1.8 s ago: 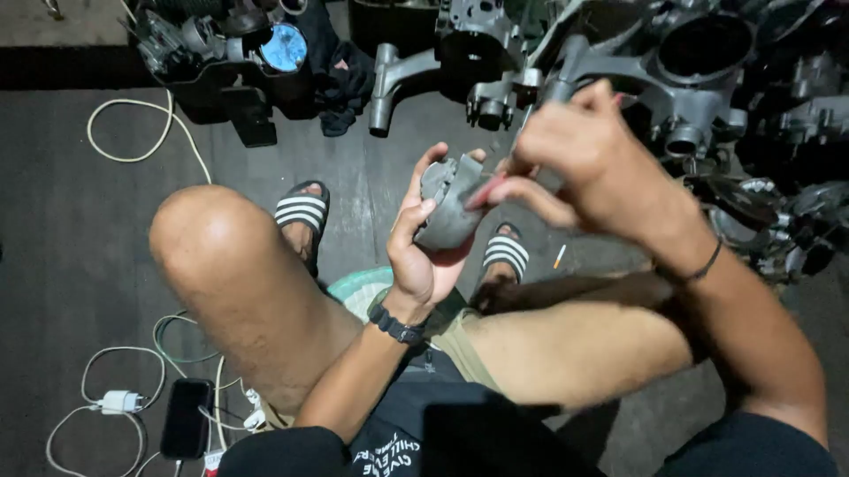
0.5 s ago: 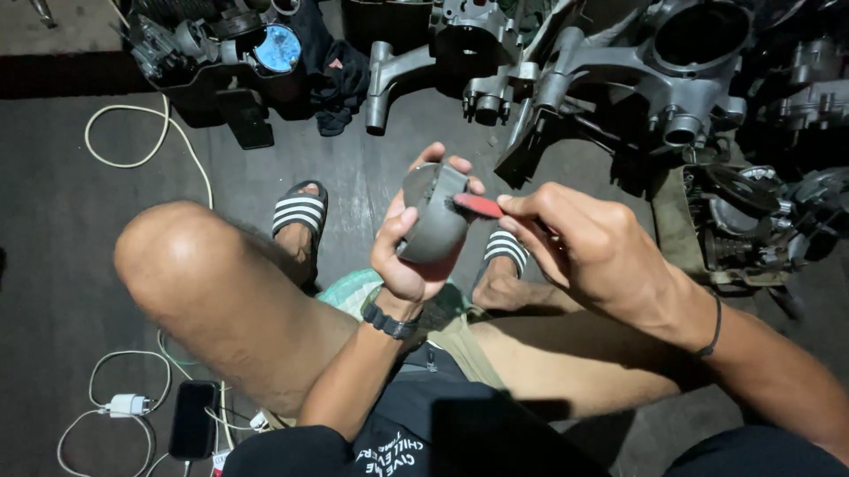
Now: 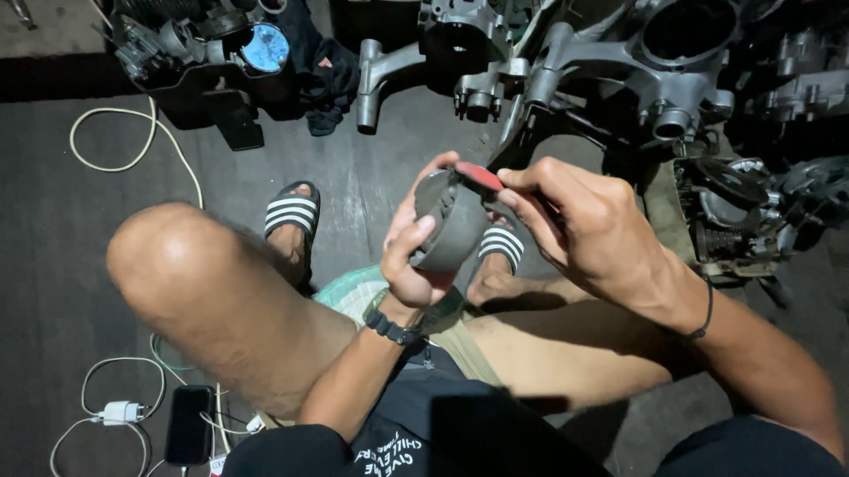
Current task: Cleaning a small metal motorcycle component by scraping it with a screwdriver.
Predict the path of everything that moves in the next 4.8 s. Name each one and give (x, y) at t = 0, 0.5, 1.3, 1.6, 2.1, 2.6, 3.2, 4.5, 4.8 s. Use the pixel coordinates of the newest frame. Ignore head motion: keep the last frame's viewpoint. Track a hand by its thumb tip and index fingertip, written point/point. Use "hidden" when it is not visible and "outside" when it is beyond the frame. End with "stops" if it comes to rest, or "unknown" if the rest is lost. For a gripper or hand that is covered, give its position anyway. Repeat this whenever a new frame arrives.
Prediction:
small gray metal motorcycle component: (450, 219) (441, 216) (436, 211) (433, 209) (432, 197) stops
red toothbrush: (490, 182) (485, 186) (447, 256) (443, 250) (444, 234) (443, 224) (442, 242) (431, 243) (432, 234)
left hand: (426, 226)/(451, 155) (416, 219)/(445, 151) (412, 217)/(441, 153) (408, 213)/(433, 152) (389, 198)/(424, 148) (401, 199)/(404, 162) (401, 204)/(392, 169) (408, 200)/(408, 167) (411, 202)/(411, 161)
right hand: (510, 200)/(519, 190) (504, 203)/(509, 193) (463, 284)/(468, 252) (461, 285)/(466, 248) (474, 245)/(463, 227) (470, 251)/(461, 219) (466, 250)/(474, 252) (455, 261)/(472, 252) (455, 263)/(463, 240)

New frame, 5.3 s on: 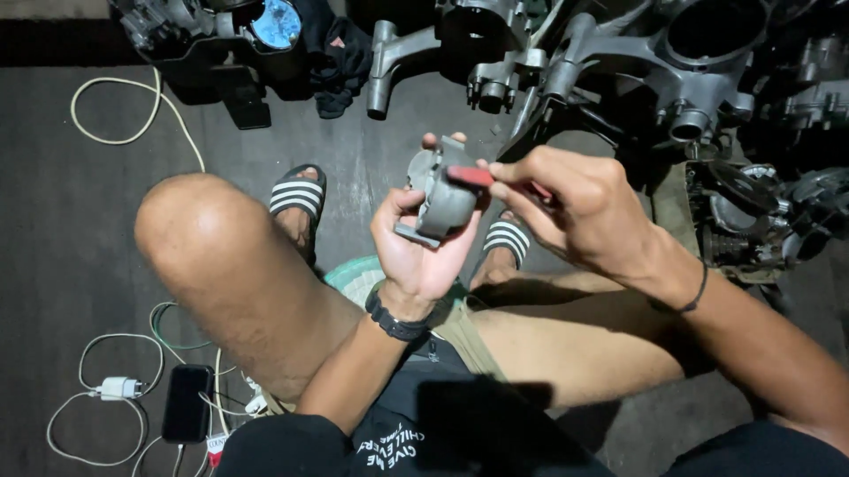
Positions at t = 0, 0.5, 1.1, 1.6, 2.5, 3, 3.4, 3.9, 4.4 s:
small gray metal motorcycle component: (440, 193) (447, 197) (452, 199) (458, 202) (462, 207) (461, 206) (460, 211) (467, 217) (474, 219)
red toothbrush: (480, 178) (490, 196) (483, 217) (488, 216) (503, 208) (498, 226) (525, 195) (525, 207) (516, 202)
left hand: (419, 191)/(433, 154) (412, 191)/(445, 138) (407, 174)/(454, 144) (414, 177)/(457, 148) (410, 181)/(462, 153) (412, 181)/(465, 150) (413, 191)/(467, 154) (435, 223)/(483, 169) (453, 236)/(473, 162)
right hand: (501, 190)/(502, 179) (507, 192)/(524, 189) (495, 206)/(524, 200) (493, 216)/(524, 201) (508, 207)/(541, 198) (498, 236)/(530, 208) (524, 207)/(564, 178) (534, 175)/(555, 169) (540, 144)/(540, 133)

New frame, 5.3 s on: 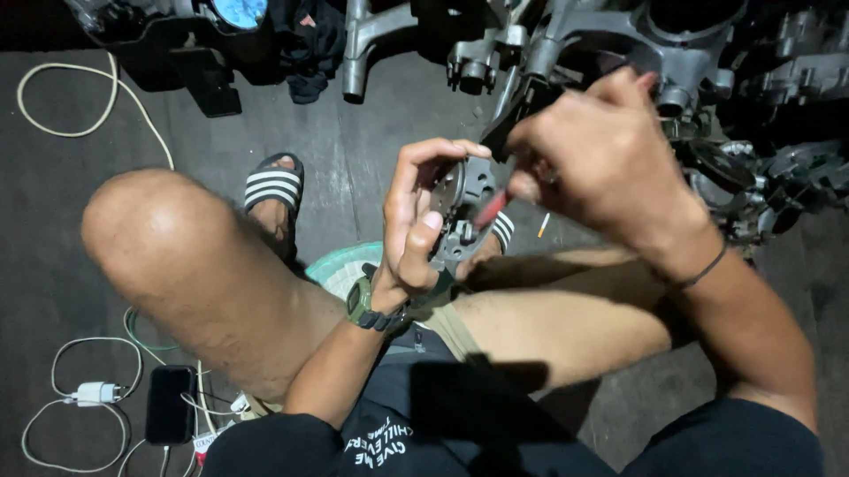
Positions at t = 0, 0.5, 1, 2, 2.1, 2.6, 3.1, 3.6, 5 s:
red toothbrush: (496, 205) (509, 179) (487, 229) (509, 177) (487, 223) (530, 179) (513, 211) (514, 204) (498, 206)
left hand: (437, 223)/(457, 149) (439, 220)/(463, 151) (444, 222)/(463, 150) (438, 211)/(458, 144) (437, 211)/(458, 147) (424, 208)/(443, 139) (433, 217)/(450, 145) stops
right hand: (509, 165)/(518, 140) (529, 127)/(536, 108) (479, 186)/(498, 159) (535, 120)/(539, 107) (508, 161)/(507, 151) (552, 186)/(560, 168) (541, 218)/(564, 218) (540, 214)/(567, 215) (531, 219)/(543, 213)

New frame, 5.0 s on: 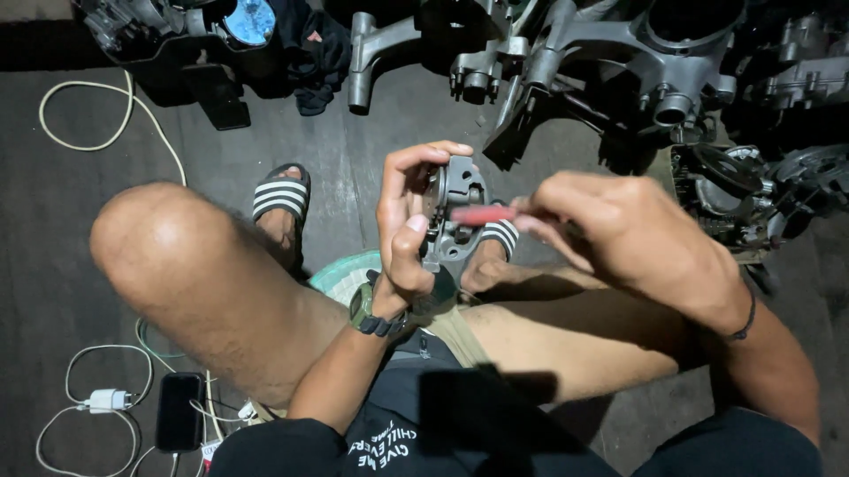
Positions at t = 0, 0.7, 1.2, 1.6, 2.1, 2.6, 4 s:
small gray metal motorcycle component: (456, 207) (457, 213) (457, 214) (461, 214) (463, 216) (460, 214) (465, 224)
red toothbrush: (496, 213) (496, 209) (497, 212) (494, 233) (505, 237) (517, 224) (519, 185)
left hand: (425, 226)/(443, 154) (423, 227)/(445, 158) (425, 229)/(446, 160) (426, 231)/(449, 166) (431, 233)/(453, 167) stops
right hand: (529, 226)/(540, 219) (523, 223)/(532, 214) (528, 225)/(531, 216) (525, 241)/(529, 233) (541, 236)/(546, 228) (544, 233)/(559, 225) (550, 189)/(555, 174)

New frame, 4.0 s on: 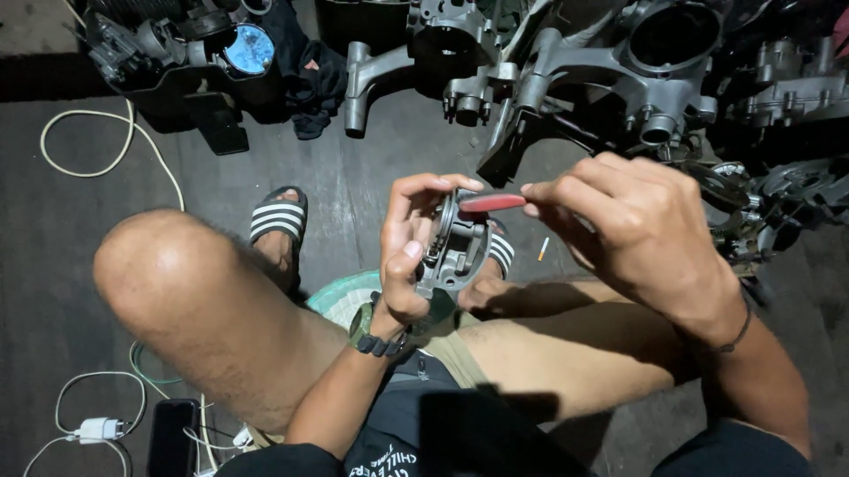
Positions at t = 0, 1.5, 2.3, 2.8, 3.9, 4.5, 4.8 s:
small gray metal motorcycle component: (456, 241) (471, 247) (477, 250) (480, 257) stops
red toothbrush: (508, 201) (494, 215) (503, 217) (513, 220) (525, 201) (520, 212) (512, 231)
left hand: (421, 251)/(447, 184) (430, 215)/(479, 201) (439, 215)/(483, 207) (450, 235)/(479, 219) (451, 241)/(482, 214) (455, 249)/(480, 220) (454, 250)/(479, 223)
right hand: (538, 204)/(542, 190) (515, 204)/(528, 197) (532, 202)/(537, 190) (541, 203)/(556, 190) (554, 180)/(569, 172) (549, 193)/(562, 182) (543, 208)/(557, 195)

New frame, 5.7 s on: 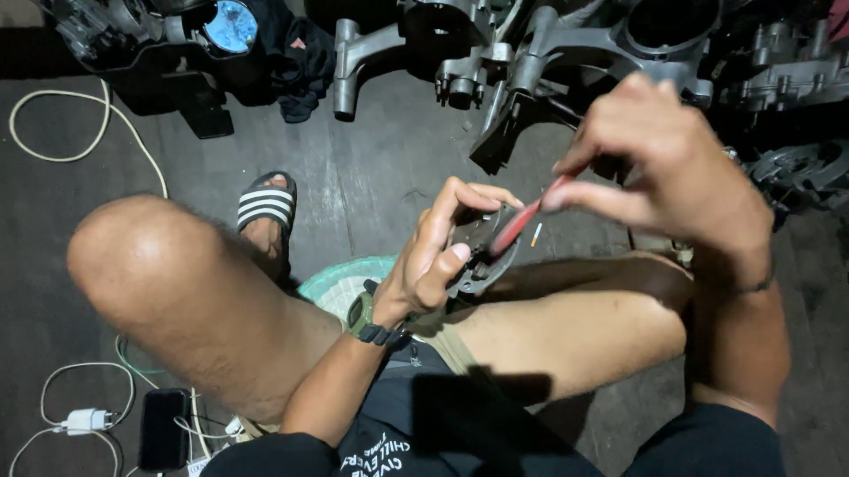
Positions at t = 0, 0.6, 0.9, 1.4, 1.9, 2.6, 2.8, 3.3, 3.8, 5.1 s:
small gray metal motorcycle component: (486, 249) (482, 250) (483, 251) (481, 245) (468, 219) (459, 207) (465, 198) (450, 213) (421, 190) (431, 199)
red toothbrush: (524, 219) (518, 225) (513, 234) (522, 225) (558, 159) (482, 168) (505, 155) (473, 163) (484, 190) (476, 202)
left hand: (466, 255)/(488, 212) (469, 259)/(490, 216) (471, 263)/(493, 218) (469, 261)/(491, 195) (470, 252)/(470, 173) (497, 254)/(441, 164) (435, 234)/(393, 167) (408, 175)/(465, 167) (368, 165)/(412, 138) (380, 174)/(421, 149)
right hand: (548, 203)/(574, 175) (542, 212)/(563, 183) (534, 223)/(556, 196) (543, 213)/(562, 183) (574, 155)/(574, 140) (476, 200)/(475, 155) (489, 184)/(485, 143) (474, 193)/(463, 156) (503, 194)/(500, 189) (502, 209)/(506, 203)

